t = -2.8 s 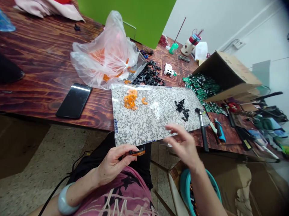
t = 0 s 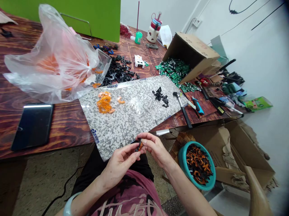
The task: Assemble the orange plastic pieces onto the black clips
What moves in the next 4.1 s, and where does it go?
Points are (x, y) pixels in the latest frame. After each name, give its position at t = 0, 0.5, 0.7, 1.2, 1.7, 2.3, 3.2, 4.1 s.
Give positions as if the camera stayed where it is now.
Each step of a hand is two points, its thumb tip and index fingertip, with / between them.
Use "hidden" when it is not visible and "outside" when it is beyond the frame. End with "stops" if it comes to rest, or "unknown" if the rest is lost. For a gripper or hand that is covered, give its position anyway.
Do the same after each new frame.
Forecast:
black and orange clip assembly: (140, 145) (138, 145) (134, 143) (128, 145) (125, 147) (126, 148) (129, 161) (127, 158)
left hand: (140, 153)/(142, 145) (140, 152)/(141, 146) (137, 155)/(137, 146) (130, 154)/(131, 148) (128, 155)/(130, 151) (125, 153)/(129, 150) (129, 156)/(119, 173) (122, 152)/(125, 172)
right hand: (141, 141)/(138, 137) (140, 140)/(135, 138) (138, 142)/(133, 138) (132, 150)/(130, 144) (134, 147)/(130, 147) (128, 153)/(124, 144) (130, 158)/(145, 164) (126, 148)/(134, 162)

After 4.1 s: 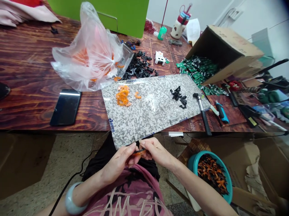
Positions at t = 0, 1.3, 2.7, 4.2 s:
small hammer with black handle: (203, 113) (200, 113) (143, 157) (210, 109)
black and orange clip assembly: (139, 150) hidden (121, 150) (130, 138)
right hand: (139, 140)/(144, 155) (204, 108)/(205, 110) (148, 160)/(144, 161) (209, 108)/(211, 108)

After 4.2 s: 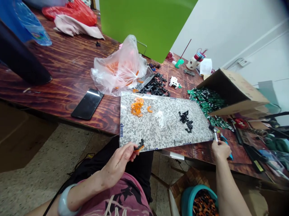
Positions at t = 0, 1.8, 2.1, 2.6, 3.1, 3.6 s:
black and orange clip assembly: (140, 146) (199, 215) hidden hidden hidden hidden
right hand: (215, 138)/(217, 139) (192, 207)/(197, 209) (206, 208)/(212, 211) unknown

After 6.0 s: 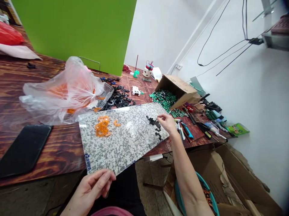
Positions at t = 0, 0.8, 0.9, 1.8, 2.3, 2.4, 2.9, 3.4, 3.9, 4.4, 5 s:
black plastic clip: hidden (112, 163) (109, 164) (105, 157) (105, 159) (106, 159) (107, 160) (106, 160) (104, 161) (105, 169) (107, 175)
left hand: (111, 173)/(116, 180) (112, 165)/(117, 162) (109, 165)/(114, 163) (102, 160)/(111, 162) (102, 163)/(112, 159) (101, 163)/(112, 158) (105, 164)/(112, 169) (105, 163)/(108, 175) (101, 163)/(107, 168) (104, 171)/(104, 185) (105, 176)/(110, 185)
right hand: (158, 119)/(157, 119) (137, 122)/(136, 124) (137, 121)/(137, 123) (106, 165)/(105, 170) (106, 168)/(106, 174) (106, 169)/(106, 175) (106, 169)/(107, 177) (104, 168)/(106, 177) (107, 167)/(107, 170) (109, 173)/(113, 176) (111, 182)/(120, 174)

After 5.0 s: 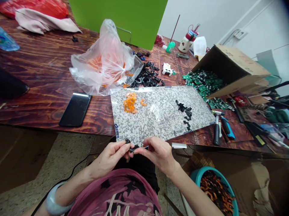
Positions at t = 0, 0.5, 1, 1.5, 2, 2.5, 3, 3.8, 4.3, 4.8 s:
black plastic clip: (132, 146) (132, 144) (132, 143) (133, 149) (135, 150) (136, 147) (136, 142) (135, 144) (135, 139) (132, 130)
left hand: (131, 146)/(134, 155) (133, 146)/(134, 155) (134, 144)/(130, 155) (133, 152)/(131, 163) (136, 152)/(132, 165) (137, 147)/(132, 159) (136, 145)/(136, 149) (136, 145)/(136, 152) (134, 143)/(137, 150) (133, 134)/(134, 141)
right hand: (136, 153)/(143, 149) (138, 148)/(136, 146) (135, 152)/(136, 145) (137, 154)/(140, 155) (136, 158)/(141, 156) (137, 157)/(139, 149) (137, 152)/(140, 150) (139, 137)/(136, 138) (139, 140)/(138, 141) (137, 124)/(136, 127)

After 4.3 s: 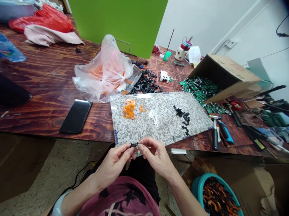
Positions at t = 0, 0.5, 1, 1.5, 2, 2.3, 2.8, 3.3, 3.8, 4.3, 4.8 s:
black plastic clip: (135, 145) (132, 136) (128, 136) (130, 137) (130, 138) (129, 138) (129, 137) (129, 138) (130, 140) (131, 141) (132, 147)
orange plastic piece: (142, 109) (142, 109) (141, 109) (138, 141) (131, 140) (129, 140) (129, 140) (129, 140) (130, 142) (131, 145) (132, 151)
left hand: (133, 149)/(136, 156) (132, 140)/(134, 147) (124, 136)/(129, 144) (130, 143)/(132, 146) (130, 145)/(133, 147) (129, 145)/(132, 149) (128, 145)/(131, 151) (129, 144)/(130, 152) (129, 146)/(131, 154) (129, 146)/(130, 155) (129, 152)/(131, 161)
right hand: (138, 146)/(137, 147) (136, 130)/(135, 133) (142, 110)/(142, 112) (143, 140)/(137, 134) (137, 142)/(132, 131) (134, 143)/(130, 132) (136, 142)/(132, 138) (136, 143)/(133, 139) (137, 145)/(134, 141) (137, 147)/(135, 143) (133, 150)/(132, 147)

